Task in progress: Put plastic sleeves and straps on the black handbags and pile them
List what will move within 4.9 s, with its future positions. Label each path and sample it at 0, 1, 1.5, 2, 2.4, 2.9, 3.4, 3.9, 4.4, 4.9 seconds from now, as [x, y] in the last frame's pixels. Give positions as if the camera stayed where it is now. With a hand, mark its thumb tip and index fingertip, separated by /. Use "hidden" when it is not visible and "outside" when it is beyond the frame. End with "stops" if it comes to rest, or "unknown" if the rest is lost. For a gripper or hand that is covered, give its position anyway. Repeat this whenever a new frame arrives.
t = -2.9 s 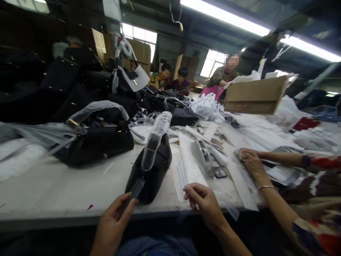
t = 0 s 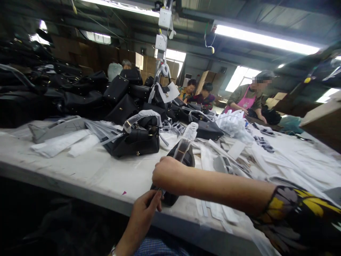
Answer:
black handbag with wrapped handle: [178, 162] [185, 171] [180, 164] [177, 163] [178, 165] [180, 166] [182, 168] [181, 166] stops
clear plastic sleeve: hidden hidden hidden hidden hidden hidden [146, 166] [142, 193] [146, 176] [123, 212]
left hand: [162, 192]/[160, 209] [166, 193]/[171, 198] [163, 182]/[160, 171] [157, 192]/[161, 184] [149, 157]/[151, 157] [155, 156]/[154, 152] [153, 159]/[154, 156] [155, 175]/[151, 176] [154, 167]/[153, 167] [136, 202]/[132, 202]
right hand: [158, 182]/[160, 186] [191, 109]/[184, 121] [190, 119]/[190, 119] [161, 193]/[156, 197] [160, 190]/[159, 200] [163, 192]/[164, 204] [167, 194]/[163, 202] [165, 194]/[161, 199] [166, 194]/[161, 201] [160, 196]/[159, 199]

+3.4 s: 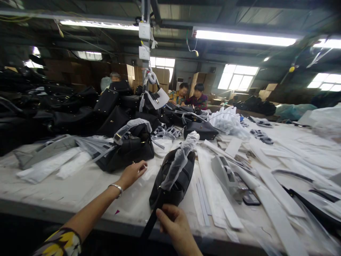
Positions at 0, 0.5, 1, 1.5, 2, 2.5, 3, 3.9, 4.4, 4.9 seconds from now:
black handbag with wrapped handle: [174, 176] [173, 174] [172, 174] [169, 174] [169, 175] [169, 174] [171, 174] [168, 172] stops
clear plastic sleeve: [140, 178] [136, 209] [138, 190] [112, 237] outside outside [141, 220] [148, 204] [151, 206] [148, 213]
left hand: [146, 169]/[147, 166] [150, 186]/[145, 188] [146, 178]/[146, 178] [126, 222]/[122, 223] [115, 248]/[116, 241] [120, 238]/[124, 232] [152, 198]/[155, 199] [152, 202]/[154, 198] [149, 213]/[158, 201] [140, 251]/[154, 236]
right hand: [157, 208]/[156, 218] [156, 209]/[154, 215] [156, 209]/[153, 217] [149, 212]/[151, 216] [150, 207]/[150, 209] [145, 210]/[146, 211] [156, 204]/[154, 212] [157, 192]/[157, 208] [159, 188]/[156, 205] [157, 192]/[156, 209]

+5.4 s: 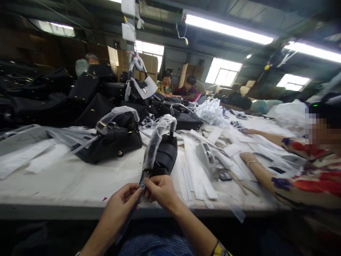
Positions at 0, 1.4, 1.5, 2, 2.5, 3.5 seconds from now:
black handbag with wrapped handle: [160, 155] [160, 162] [160, 162] [157, 158] stops
clear plastic sleeve: [133, 206] [140, 197] [140, 196] [140, 196] [140, 198] [143, 200]
right hand: [145, 179]/[145, 196] [218, 176]/[219, 181] [210, 179]/[209, 182] [143, 189]/[144, 176] [144, 187]/[149, 190] [144, 192]/[140, 191]

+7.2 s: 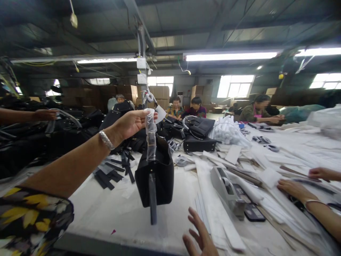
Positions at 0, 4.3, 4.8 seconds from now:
black handbag with wrapped handle: [155, 173] [186, 128] [186, 128]
clear plastic sleeve: [153, 199] [184, 137] [184, 137]
left hand: [150, 113]/[155, 112] [122, 142]/[116, 137] [108, 121]/[109, 121]

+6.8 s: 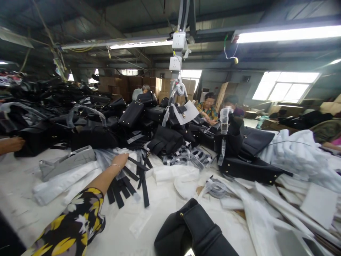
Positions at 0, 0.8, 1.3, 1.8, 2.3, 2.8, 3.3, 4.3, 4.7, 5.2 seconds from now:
black strap in plastic sleeve: [124, 161] [111, 132] hidden hidden hidden hidden outside outside outside outside
left hand: [132, 157]/[131, 153] [111, 107]/[122, 109] [127, 246]/[140, 231] unknown

